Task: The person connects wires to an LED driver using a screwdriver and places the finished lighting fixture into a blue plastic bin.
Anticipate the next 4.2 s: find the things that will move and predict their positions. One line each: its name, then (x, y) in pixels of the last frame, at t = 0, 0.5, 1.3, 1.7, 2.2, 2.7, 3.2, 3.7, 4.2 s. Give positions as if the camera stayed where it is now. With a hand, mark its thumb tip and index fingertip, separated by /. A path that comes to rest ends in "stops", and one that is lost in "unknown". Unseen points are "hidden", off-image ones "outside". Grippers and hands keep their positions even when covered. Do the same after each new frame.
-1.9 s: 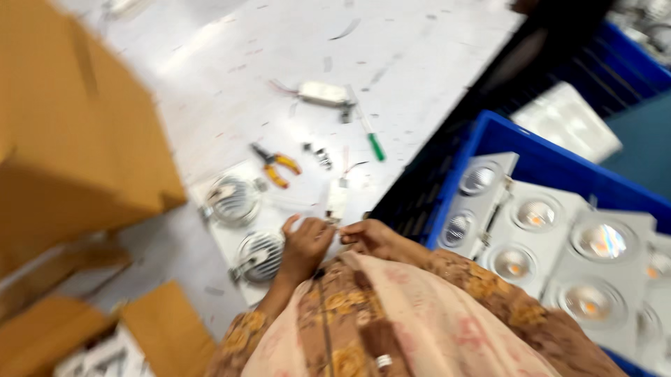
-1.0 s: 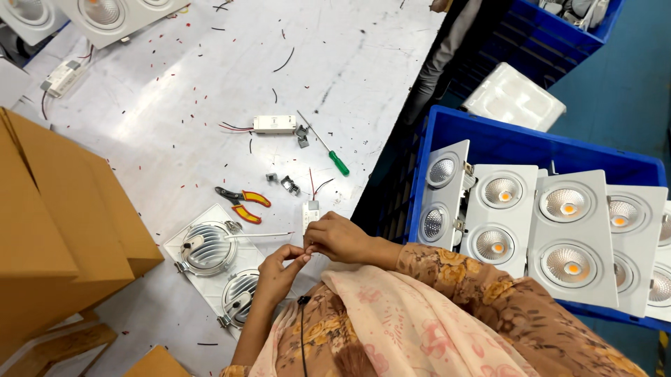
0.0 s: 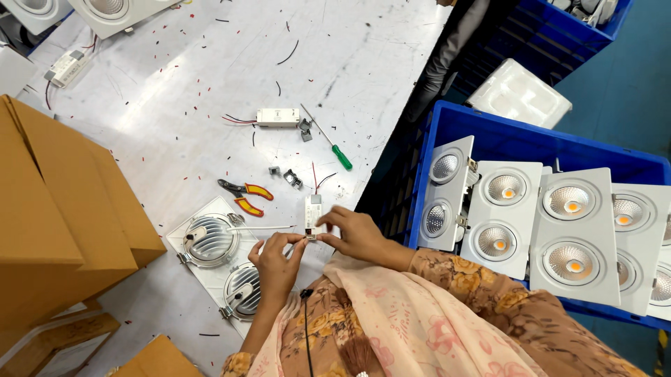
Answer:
white LED driver with red and black leads: (313, 215) (316, 206) (319, 210) (318, 211) (319, 204) (323, 200) (322, 199) (317, 201) (316, 210)
left hand: (306, 242)/(301, 242) (307, 245)/(304, 245) (312, 240)/(306, 246) (318, 239)/(313, 240) (326, 241)/(324, 238) (331, 228)/(326, 225) (318, 207)/(319, 206) (318, 216)/(316, 214) (311, 218)/(310, 216)
right hand: (322, 238)/(323, 227) (311, 240)/(309, 232) (321, 236)/(325, 235) (329, 232)/(332, 242) (329, 240)/(327, 233) (340, 217)/(341, 224) (342, 205)/(344, 200) (328, 221)/(318, 198) (328, 223)/(313, 201)

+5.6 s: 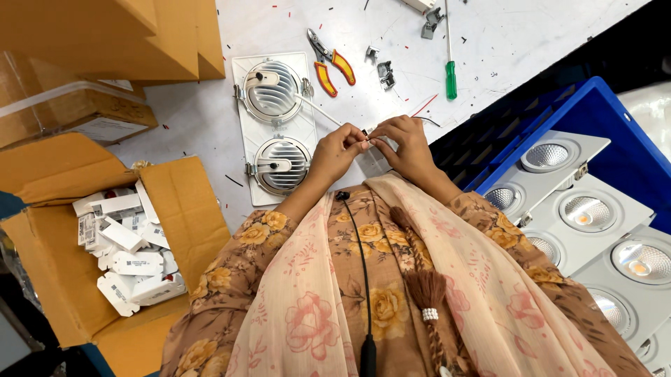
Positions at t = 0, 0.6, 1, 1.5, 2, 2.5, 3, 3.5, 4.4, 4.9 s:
green-handled screwdriver: (450, 57) (450, 57) (450, 57) (450, 57) (453, 55) (519, 57) (384, 121) (378, 123) stops
left hand: (367, 145)/(361, 141) (363, 146)/(364, 149) (361, 139)/(361, 138) (358, 136)/(357, 137) (354, 137)/(348, 136) stops
right hand: (374, 143)/(374, 138) (370, 140)/(367, 136) (377, 118)/(377, 112) (368, 136)/(371, 133) (451, 97)/(466, 88) (585, 56)/(586, 45) (418, 107)/(428, 95) (412, 111)/(421, 100) stops

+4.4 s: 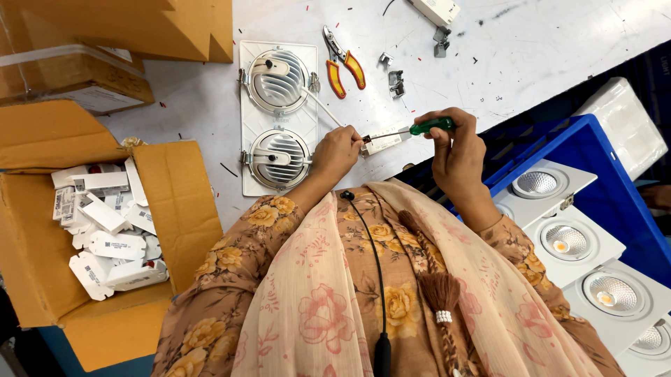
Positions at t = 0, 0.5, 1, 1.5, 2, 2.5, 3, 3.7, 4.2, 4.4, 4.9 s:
green-handled screwdriver: (411, 130) (411, 132) (403, 136) (407, 135) (410, 134) (397, 141) stops
right hand: (432, 124)/(443, 114) (430, 126)/(441, 114) (409, 137)/(424, 125) (419, 139)/(432, 126) (426, 137)/(440, 125) (408, 147)/(413, 136) stops

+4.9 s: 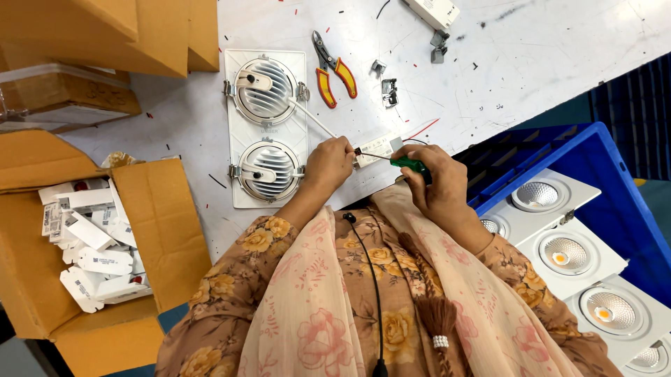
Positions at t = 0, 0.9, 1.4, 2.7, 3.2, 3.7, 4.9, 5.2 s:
green-handled screwdriver: (393, 161) (391, 160) (391, 161) (398, 161) (394, 161) (388, 167) (415, 142) (413, 138)
left hand: (353, 154)/(348, 155) (351, 153)/(347, 153) (351, 154)/(346, 153) (351, 153)/(349, 153) (352, 153)/(350, 153) (354, 152)/(350, 153) (361, 152)/(360, 146) (362, 153)/(358, 148)
right hand: (401, 164)/(412, 153) (399, 164)/(409, 153) (399, 165)/(410, 154) (410, 165)/(422, 153) (405, 162)/(417, 152) (391, 168)/(402, 161) (439, 136)/(452, 127) (436, 131)/(449, 121)

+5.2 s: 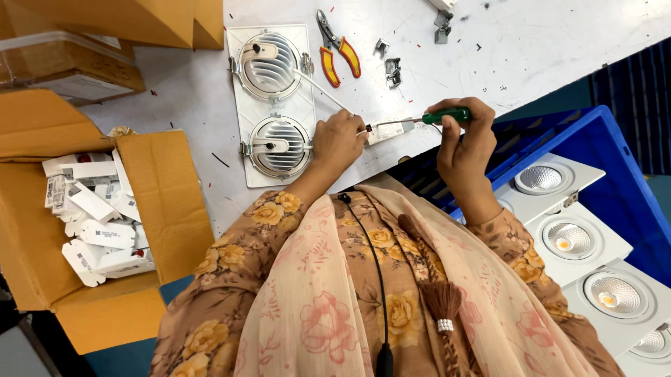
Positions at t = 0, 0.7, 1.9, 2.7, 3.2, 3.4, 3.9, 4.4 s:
white LED driver with red and black leads: (389, 128) (389, 128) (389, 128) (369, 146) stops
green-handled screwdriver: (421, 119) (403, 124) (390, 127) (452, 192) (452, 191) (449, 188) stops
left hand: (365, 137)/(361, 132) (359, 130)/(355, 127) (366, 142)/(361, 135) (358, 148)/(356, 144) (355, 148)/(350, 147) (353, 146)/(348, 146) (350, 148)/(346, 140) (346, 144)/(348, 140)
right hand: (446, 112)/(459, 102) (423, 119)/(435, 106) (402, 114)/(405, 113) (372, 156)/(370, 138) stops

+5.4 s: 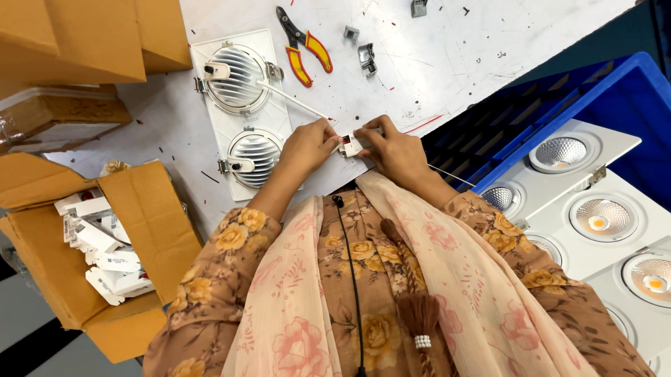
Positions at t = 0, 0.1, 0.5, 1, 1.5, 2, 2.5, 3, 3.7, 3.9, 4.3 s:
green-handled screwdriver: (442, 172) (443, 173) (407, 131) (367, 128) (363, 129) (353, 133) (352, 133) (352, 135) (351, 137) (347, 138) (345, 137)
left hand: (340, 143)/(329, 139) (337, 146)/(327, 139) (337, 139)/(333, 137) (340, 140)/(337, 141) (341, 139)/(338, 142) (340, 139)/(338, 141) (346, 143)/(339, 136) (343, 143)/(344, 135) (341, 139)/(337, 140) stops
right hand: (357, 155)/(358, 134) (358, 153)/(360, 131) (478, 79)/(452, 127) (417, 82)/(409, 123) (411, 84)/(404, 124) (389, 99)/(390, 134) (386, 100)/(389, 137) (386, 101)/(388, 138) (380, 102)/(383, 138) (377, 107)/(381, 141) (373, 104)/(378, 140)

